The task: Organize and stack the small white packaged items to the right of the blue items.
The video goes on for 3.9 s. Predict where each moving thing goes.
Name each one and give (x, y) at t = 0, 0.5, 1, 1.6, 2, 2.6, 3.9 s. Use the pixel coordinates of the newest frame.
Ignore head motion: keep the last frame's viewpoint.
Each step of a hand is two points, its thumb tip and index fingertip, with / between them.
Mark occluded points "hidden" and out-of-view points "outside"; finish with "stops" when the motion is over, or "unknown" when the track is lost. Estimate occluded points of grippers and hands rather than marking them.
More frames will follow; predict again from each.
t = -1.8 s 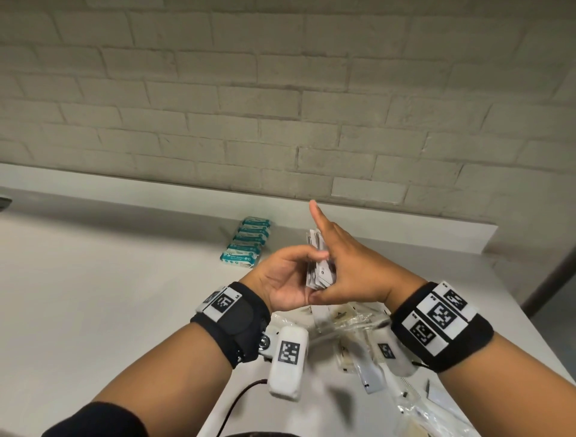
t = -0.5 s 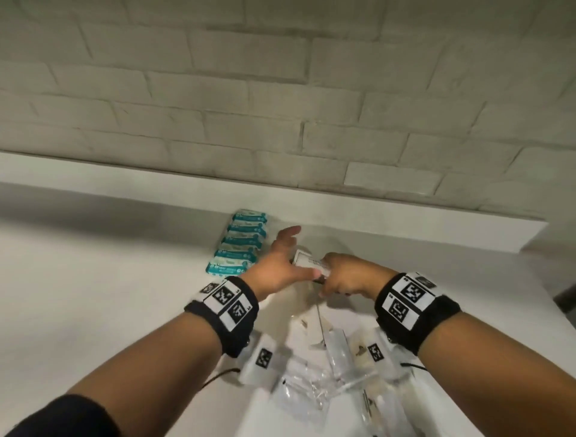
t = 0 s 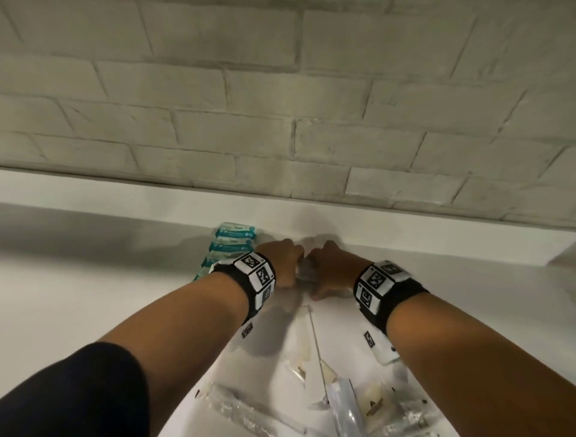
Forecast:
stack of white printed packets: (306, 268) (305, 250) (304, 242) stops
left hand: (303, 285)/(298, 260) (288, 252)/(284, 210) (292, 243)/(276, 220) (285, 211)/(289, 234) (314, 280)/(318, 284) (280, 426)/(281, 406) outside
right hand: (306, 298)/(309, 267) (313, 261)/(311, 228) (317, 253)/(319, 232) (322, 242)/(322, 238) (368, 285)/(361, 270) (333, 416)/(360, 397) outside

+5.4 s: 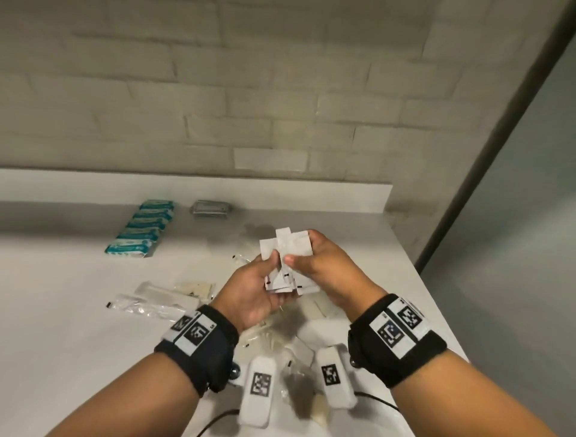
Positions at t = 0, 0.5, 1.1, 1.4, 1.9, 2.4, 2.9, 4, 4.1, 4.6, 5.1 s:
bunch of small white sachets: (288, 261) (199, 256) (148, 256) (138, 253) (156, 252) (184, 248) (176, 254) (227, 241) (233, 241) (204, 246) (222, 245)
left hand: (280, 251)/(297, 249) (213, 266)/(220, 250) (161, 264)/(170, 248) (145, 257)/(156, 245) (165, 254)/(179, 252) (197, 262)/(199, 256) (181, 254)/(195, 250) (174, 253)/(199, 254) (175, 260)/(197, 254) (177, 251)/(191, 252) (182, 259)/(179, 244)
right hand: (286, 260)/(286, 244) (206, 250)/(207, 243) (178, 246)/(194, 247) (173, 251)/(179, 235) (153, 256)/(165, 247) (231, 226)/(224, 228) (218, 242)/(218, 236) (217, 232)/(218, 228) (224, 231)/(226, 224) (194, 251)/(193, 243) (213, 249)/(208, 242)

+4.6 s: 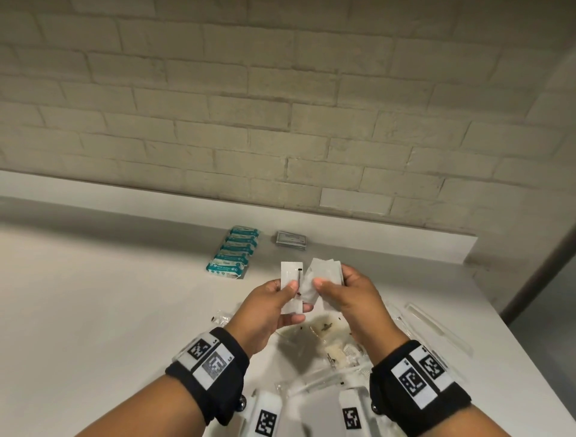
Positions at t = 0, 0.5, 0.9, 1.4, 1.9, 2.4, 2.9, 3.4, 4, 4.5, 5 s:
bunch of small white sachets: (324, 279) (339, 280) (308, 298) (335, 268) (286, 275) (283, 297) (279, 281) (268, 267) (294, 278) (290, 254) (289, 256)
left hand: (297, 280)/(306, 282) (298, 288)/(293, 274) (300, 292)/(301, 280) (281, 289)/(279, 271) (295, 265)/(305, 260) (294, 291)/(308, 284) (297, 269)/(302, 275) (278, 243)/(292, 249) (284, 276)/(287, 262) (287, 263)/(286, 258) (286, 265)/(282, 258)
right hand: (315, 283)/(313, 275) (328, 283)/(328, 276) (309, 315)/(307, 296) (327, 268)/(327, 257) (282, 291)/(304, 234) (279, 321)/(268, 239) (270, 322)/(270, 233) (272, 268)/(267, 261) (291, 274)/(292, 273) (287, 264)/(294, 261) (296, 270)/(298, 265)

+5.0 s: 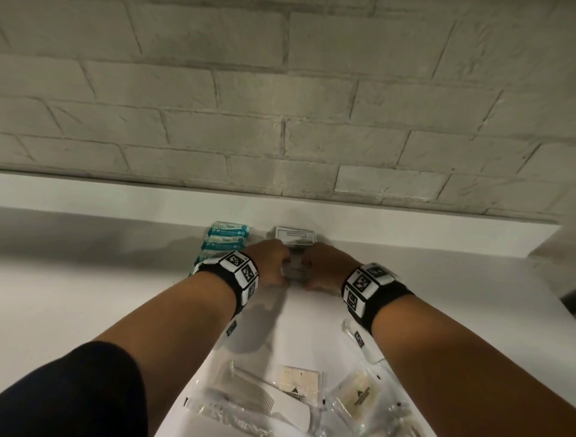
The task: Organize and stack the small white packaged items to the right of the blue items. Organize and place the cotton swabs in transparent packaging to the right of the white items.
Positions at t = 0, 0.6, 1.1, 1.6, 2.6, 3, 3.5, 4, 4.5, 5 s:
bunch of clear cotton swab packets: (300, 383) (303, 387) (306, 391) (397, 433) outside (365, 405) (317, 432) (297, 380) (272, 402) (292, 377)
left hand: (291, 284)/(284, 270) (304, 379)/(294, 348) (299, 415)/(297, 369) outside/(388, 423) outside outside/(357, 389) (344, 426)/(340, 400) (323, 396)/(340, 369) (300, 391)/(320, 367) (329, 425)/(316, 368)
right hand: (305, 289)/(307, 278) (357, 409)/(336, 373) (395, 393)/(397, 386) outside outside outside outside/(424, 402) (319, 386)/(309, 393) (338, 409)/(361, 423) (344, 402)/(339, 392)

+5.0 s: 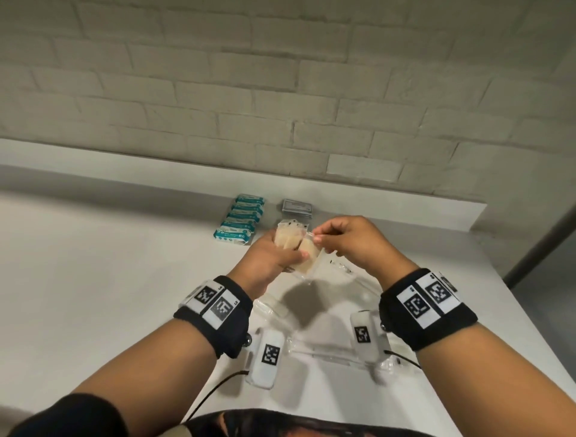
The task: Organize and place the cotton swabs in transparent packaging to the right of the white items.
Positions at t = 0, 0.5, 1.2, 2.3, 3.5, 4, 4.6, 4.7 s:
clear cotton swab packet: (309, 255) (316, 279) (313, 306) hidden hidden hidden hidden hidden
clear cotton swab packet: hidden hidden (283, 238) (320, 299) (314, 297) hidden hidden hidden
clear cotton swab packet: hidden hidden hidden hidden (299, 260) (319, 285) (315, 294) (315, 294)
bunch of clear cotton swab packets: (289, 237) (264, 246) (259, 248) (263, 253) (275, 250) (267, 261) (264, 248) (262, 255)
left hand: (306, 253)/(302, 234) (274, 249)/(279, 242) (276, 241)/(282, 240) (271, 255)/(278, 247) (292, 256)/(289, 246) (273, 259)/(278, 250) (282, 245)/(288, 245) (272, 237)/(281, 250)
right hand: (313, 238)/(311, 232) (322, 258)/(321, 260) (290, 245)/(296, 241) (321, 272)/(322, 275) (299, 248)/(302, 245) (320, 262)/(323, 267) (293, 250)/(299, 252) (300, 243)/(306, 243)

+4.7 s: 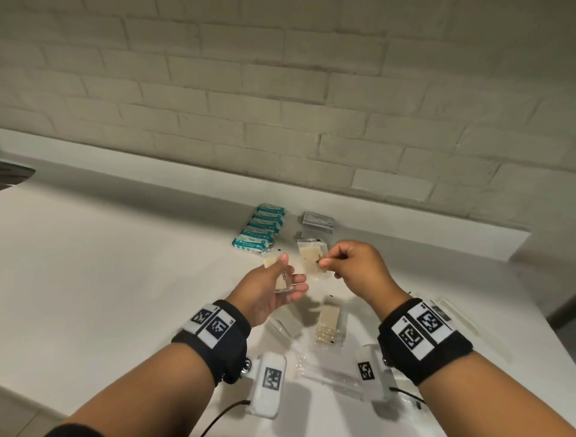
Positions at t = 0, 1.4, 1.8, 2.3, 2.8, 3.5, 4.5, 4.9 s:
clear cotton swab packet: (312, 258) (330, 319) (330, 319) (330, 319) (330, 319) hidden hidden hidden
bunch of clear cotton swab packets: (277, 271) (288, 267) (306, 264) (321, 264) (341, 280) (333, 319) (325, 298) (324, 302)
left hand: (289, 254)/(298, 268) (298, 275)/(296, 264) (310, 280)/(313, 271) (310, 259)/(316, 255) (307, 273)/(314, 268) (326, 317)/(324, 320) (324, 318)/(324, 274) (321, 306)/(327, 294)
right hand: (317, 263)/(324, 264) (326, 263)/(326, 269) (311, 268)/(310, 246) (323, 273)/(324, 236) (352, 261)/(357, 271) (332, 320)/(339, 322) (325, 311)/(329, 295) (330, 310)/(331, 297)

